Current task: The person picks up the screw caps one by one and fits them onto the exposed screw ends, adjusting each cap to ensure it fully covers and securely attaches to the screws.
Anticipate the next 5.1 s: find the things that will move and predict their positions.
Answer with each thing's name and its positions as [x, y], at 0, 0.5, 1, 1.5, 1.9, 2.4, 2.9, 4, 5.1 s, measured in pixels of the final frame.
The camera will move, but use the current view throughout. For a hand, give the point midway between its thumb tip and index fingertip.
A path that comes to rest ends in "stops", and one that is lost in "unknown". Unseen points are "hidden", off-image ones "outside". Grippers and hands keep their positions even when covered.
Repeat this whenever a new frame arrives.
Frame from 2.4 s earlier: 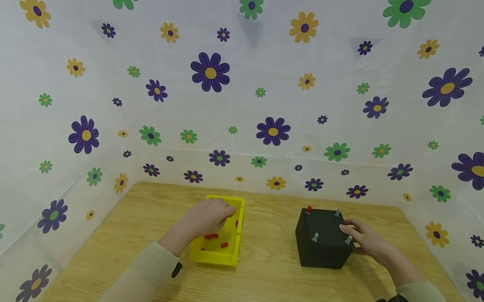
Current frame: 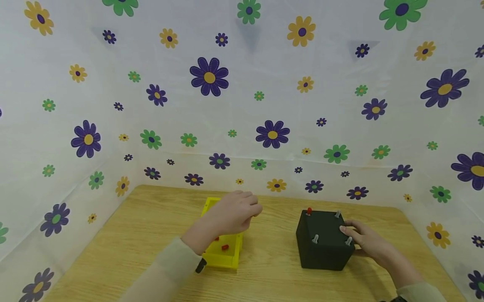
left hand: [246, 211] [252, 212] [257, 213] [264, 214] [269, 214] [277, 216] [284, 219] [295, 225] [306, 229]

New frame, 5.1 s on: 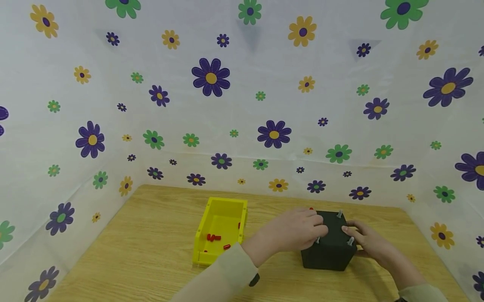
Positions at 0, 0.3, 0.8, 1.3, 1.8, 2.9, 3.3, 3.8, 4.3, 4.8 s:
left hand: [308, 229] [309, 230] [309, 232] [309, 232] [308, 234] [308, 232] [309, 232] [309, 234] [304, 236] [292, 229]

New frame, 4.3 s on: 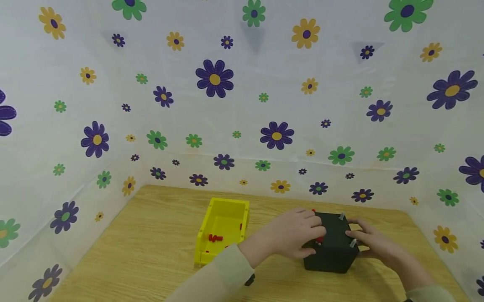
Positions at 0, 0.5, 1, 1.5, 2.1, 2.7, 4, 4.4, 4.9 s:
left hand: [306, 238] [294, 230] [284, 226] [274, 223] [265, 223] [256, 222] [236, 222] [230, 223] [225, 228]

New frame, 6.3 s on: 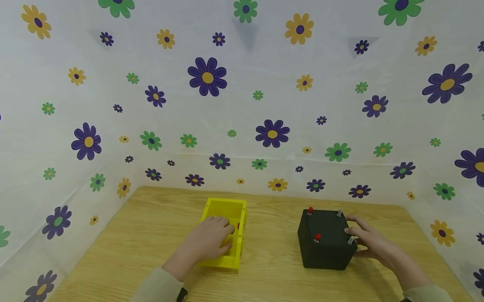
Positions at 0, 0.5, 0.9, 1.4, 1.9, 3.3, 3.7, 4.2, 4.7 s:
small red screw cap: [226, 248] [226, 248] [226, 248] [226, 248] [226, 244] hidden hidden hidden [235, 227]
left hand: [226, 233] [223, 238] [222, 241] [221, 242] [220, 240] [223, 236] [225, 232] [228, 227] [231, 223]

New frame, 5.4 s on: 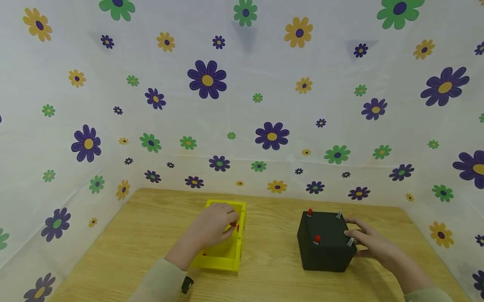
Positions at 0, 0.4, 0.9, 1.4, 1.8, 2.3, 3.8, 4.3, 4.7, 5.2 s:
small red screw cap: [233, 225] [233, 223] [235, 220] [240, 219] [246, 219] [254, 218] [278, 225] [284, 225] [288, 224] [295, 224]
left hand: [229, 221] [229, 221] [232, 217] [235, 216] [240, 216] [247, 215] [271, 221] [276, 221] [280, 220] [286, 221]

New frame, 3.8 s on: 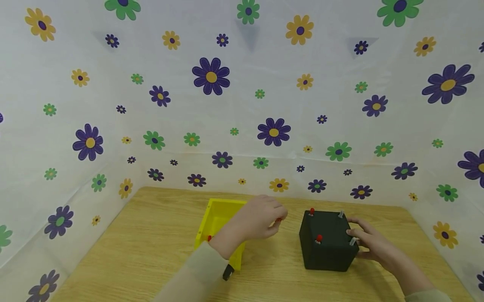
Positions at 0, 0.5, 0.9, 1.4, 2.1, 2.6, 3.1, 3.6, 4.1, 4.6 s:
small red screw cap: [278, 220] [284, 220] [288, 219] [295, 218] [303, 225] [309, 228] [316, 230] [321, 234] [326, 235] [338, 235]
left hand: [271, 215] [277, 216] [281, 215] [286, 215] [293, 221] [299, 224] [306, 226] [310, 229] [314, 230] [327, 229]

